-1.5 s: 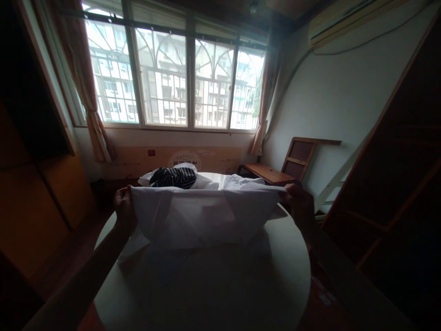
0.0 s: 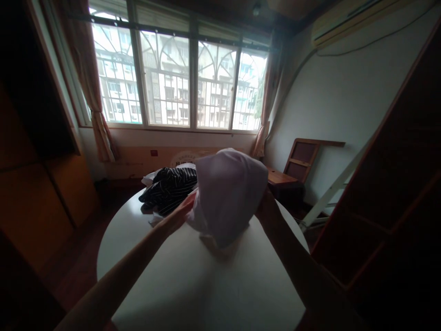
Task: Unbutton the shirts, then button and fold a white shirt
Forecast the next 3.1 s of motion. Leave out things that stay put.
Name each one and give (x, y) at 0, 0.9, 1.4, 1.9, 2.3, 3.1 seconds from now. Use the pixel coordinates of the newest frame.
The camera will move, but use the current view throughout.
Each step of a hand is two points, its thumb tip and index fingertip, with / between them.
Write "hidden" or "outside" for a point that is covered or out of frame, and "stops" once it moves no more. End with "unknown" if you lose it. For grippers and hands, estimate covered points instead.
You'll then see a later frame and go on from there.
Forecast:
white shirt: (227, 195) hidden hidden hidden (167, 185) (167, 185)
right hand: (242, 180)/(237, 175) (225, 229)/(218, 227) (220, 235)/(215, 234) (220, 233)/(215, 234) (231, 216)/(230, 212) (264, 204)/(266, 206)

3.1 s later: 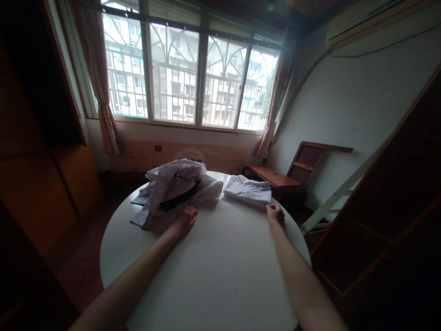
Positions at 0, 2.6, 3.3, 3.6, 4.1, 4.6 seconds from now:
white shirt: (248, 188) (219, 228) (214, 243) (213, 245) (210, 246) (210, 247)
left hand: (195, 216)/(198, 216) (189, 209)/(192, 206) (203, 221)/(207, 215) (208, 222)/(209, 219) (207, 223)/(207, 220) (207, 224)/(212, 220)
right hand: (267, 206)/(269, 208) (248, 201)/(246, 206) (209, 224)/(214, 222) (213, 221)/(214, 221) (211, 220)/(212, 222) (209, 222)/(211, 223)

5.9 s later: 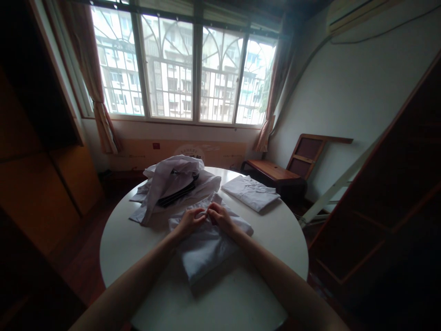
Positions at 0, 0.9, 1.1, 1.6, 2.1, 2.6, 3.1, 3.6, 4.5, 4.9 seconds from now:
white shirt: (208, 241) (208, 240) (207, 240) (206, 239) (208, 239) (208, 240) (201, 209) (197, 206) stops
left hand: (206, 216)/(209, 214) (203, 214)/(206, 211) (203, 213)/(206, 212) (202, 216)/(207, 213) (200, 217)/(208, 213) (223, 237)/(226, 232) (214, 221)/(215, 222) (211, 217)/(212, 216) (212, 219)/(214, 218) (212, 220)/(215, 219)
right hand: (209, 211)/(209, 215) (207, 214)/(208, 216) (207, 213)/(206, 215) (208, 209)/(208, 212) (214, 206)/(214, 207) (223, 201)/(222, 202) (227, 196)/(229, 196) (213, 218)/(214, 217) (213, 221)/(215, 222) (215, 221)/(214, 221)

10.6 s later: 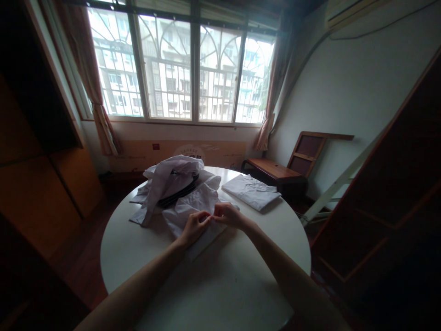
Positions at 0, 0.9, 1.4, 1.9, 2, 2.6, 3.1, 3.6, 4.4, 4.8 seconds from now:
white shirt: (197, 206) (201, 199) (216, 238) (221, 244) (220, 245) (216, 236) stops
left hand: (212, 218)/(214, 220) (211, 211)/(208, 213) (194, 198)/(195, 199) (214, 227)/(221, 219) (213, 227)/(219, 218) (208, 213)/(209, 213) (208, 214)/(209, 214) stops
right hand: (213, 219)/(217, 219) (229, 195)/(230, 199) (236, 183)/(237, 187) (235, 192)/(236, 194) (237, 192)/(237, 195) (215, 218)/(212, 213) (214, 214)/(213, 217) stops

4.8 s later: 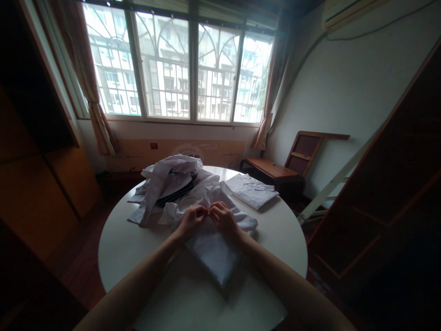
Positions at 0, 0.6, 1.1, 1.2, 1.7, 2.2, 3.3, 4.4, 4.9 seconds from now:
white shirt: (214, 236) (214, 236) (214, 226) (215, 227) (205, 210) (200, 202) stops
left hand: (207, 215)/(210, 216) (207, 215)/(209, 216) (202, 211)/(206, 208) (206, 214)/(212, 210) (224, 222)/(225, 223) (212, 209)/(212, 209) (211, 214)/(215, 209) stops
right hand: (211, 213)/(209, 216) (211, 212)/(211, 213) (230, 196)/(231, 201) (227, 197)/(229, 201) (233, 191)/(234, 194) (215, 210)/(213, 210) (215, 208)/(215, 210) stops

